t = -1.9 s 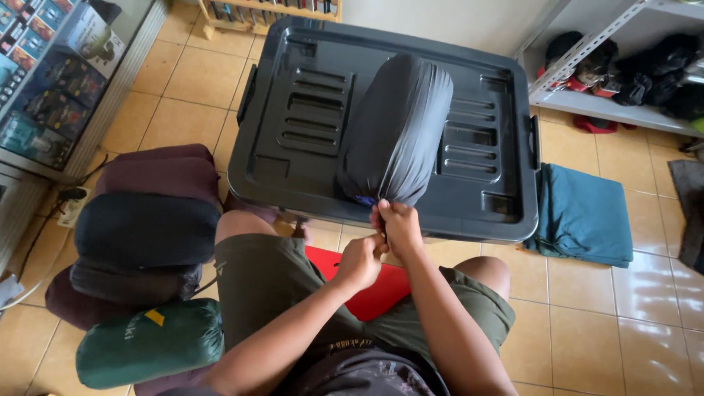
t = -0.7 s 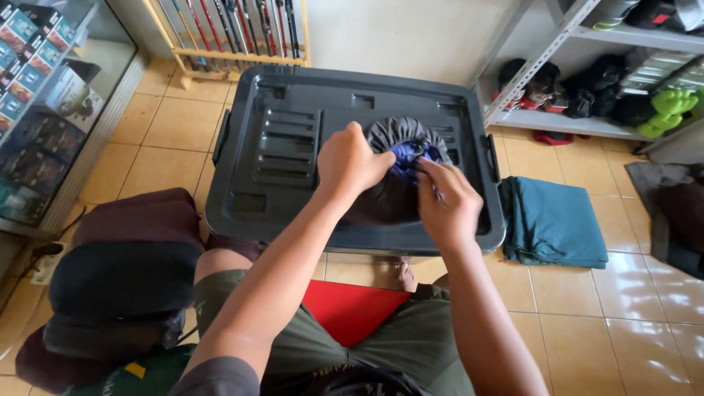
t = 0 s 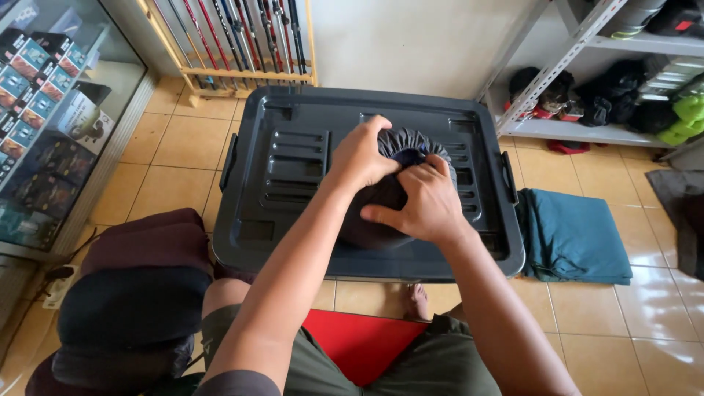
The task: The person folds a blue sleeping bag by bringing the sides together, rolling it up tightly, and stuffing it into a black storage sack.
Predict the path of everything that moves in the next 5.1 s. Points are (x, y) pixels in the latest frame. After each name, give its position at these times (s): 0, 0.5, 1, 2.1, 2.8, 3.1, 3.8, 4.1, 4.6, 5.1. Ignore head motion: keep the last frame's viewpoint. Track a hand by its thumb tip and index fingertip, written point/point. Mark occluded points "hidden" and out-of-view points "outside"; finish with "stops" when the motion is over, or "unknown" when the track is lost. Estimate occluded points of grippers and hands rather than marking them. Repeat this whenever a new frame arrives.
black stuff sack with sleeping bag: (394, 189) (392, 193) (402, 209) (386, 227) (389, 219) (389, 219) (393, 220) (393, 219) (392, 224) (389, 234)
left hand: (402, 168)/(389, 128) (401, 164)/(378, 129) (339, 199)/(334, 205) (413, 217)/(395, 189) (404, 189)/(389, 175) (371, 187)/(360, 171) (359, 199)/(338, 175) (406, 204)/(396, 182) (354, 191)/(340, 175) (322, 206)/(309, 225)
right hand: (364, 217)/(401, 189) (365, 233)/(386, 164) (400, 246)/(436, 227) (459, 228)/(453, 223) (429, 200)/(441, 180) (410, 208)/(425, 186) (450, 211)/(471, 197) (405, 207)/(411, 188) (442, 208)/(454, 190) (459, 224)/(473, 219)

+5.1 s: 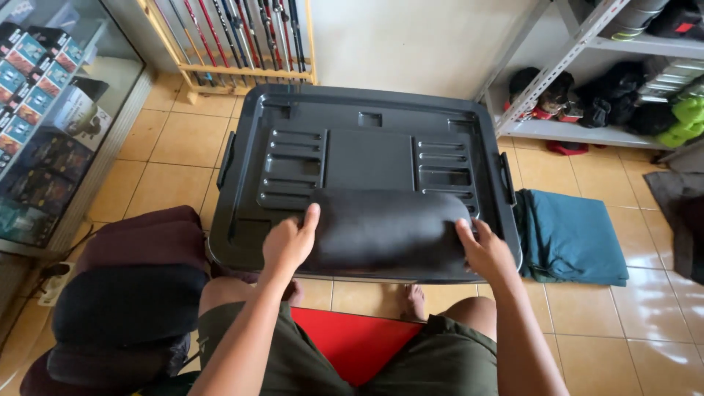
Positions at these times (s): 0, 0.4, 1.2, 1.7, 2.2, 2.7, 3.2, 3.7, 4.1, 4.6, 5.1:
black stuff sack with sleeping bag: (386, 232) (383, 217) (384, 224) (390, 224) (386, 220) (384, 221) (381, 224) (381, 231) (382, 225) (386, 229) (321, 241)
left hand: (319, 203)/(306, 223) (390, 188)/(373, 169) (304, 215)/(312, 221) (363, 204)/(349, 182) (369, 187)/(353, 174) (283, 201)/(293, 207) (313, 184)/(319, 179) (302, 199)/(302, 218) (385, 209)/(375, 183) (335, 214)/(316, 197) (279, 261)/(291, 254)
right hand: (455, 222)/(470, 217) (391, 188)/(401, 172) (455, 221)/(466, 209) (435, 214)/(455, 201) (390, 192)/(411, 180) (479, 208)/(466, 203) (463, 213)/(437, 215) (465, 216)/(462, 222) (383, 212)/(388, 190) (434, 215)/(442, 197) (429, 231)/(423, 232)

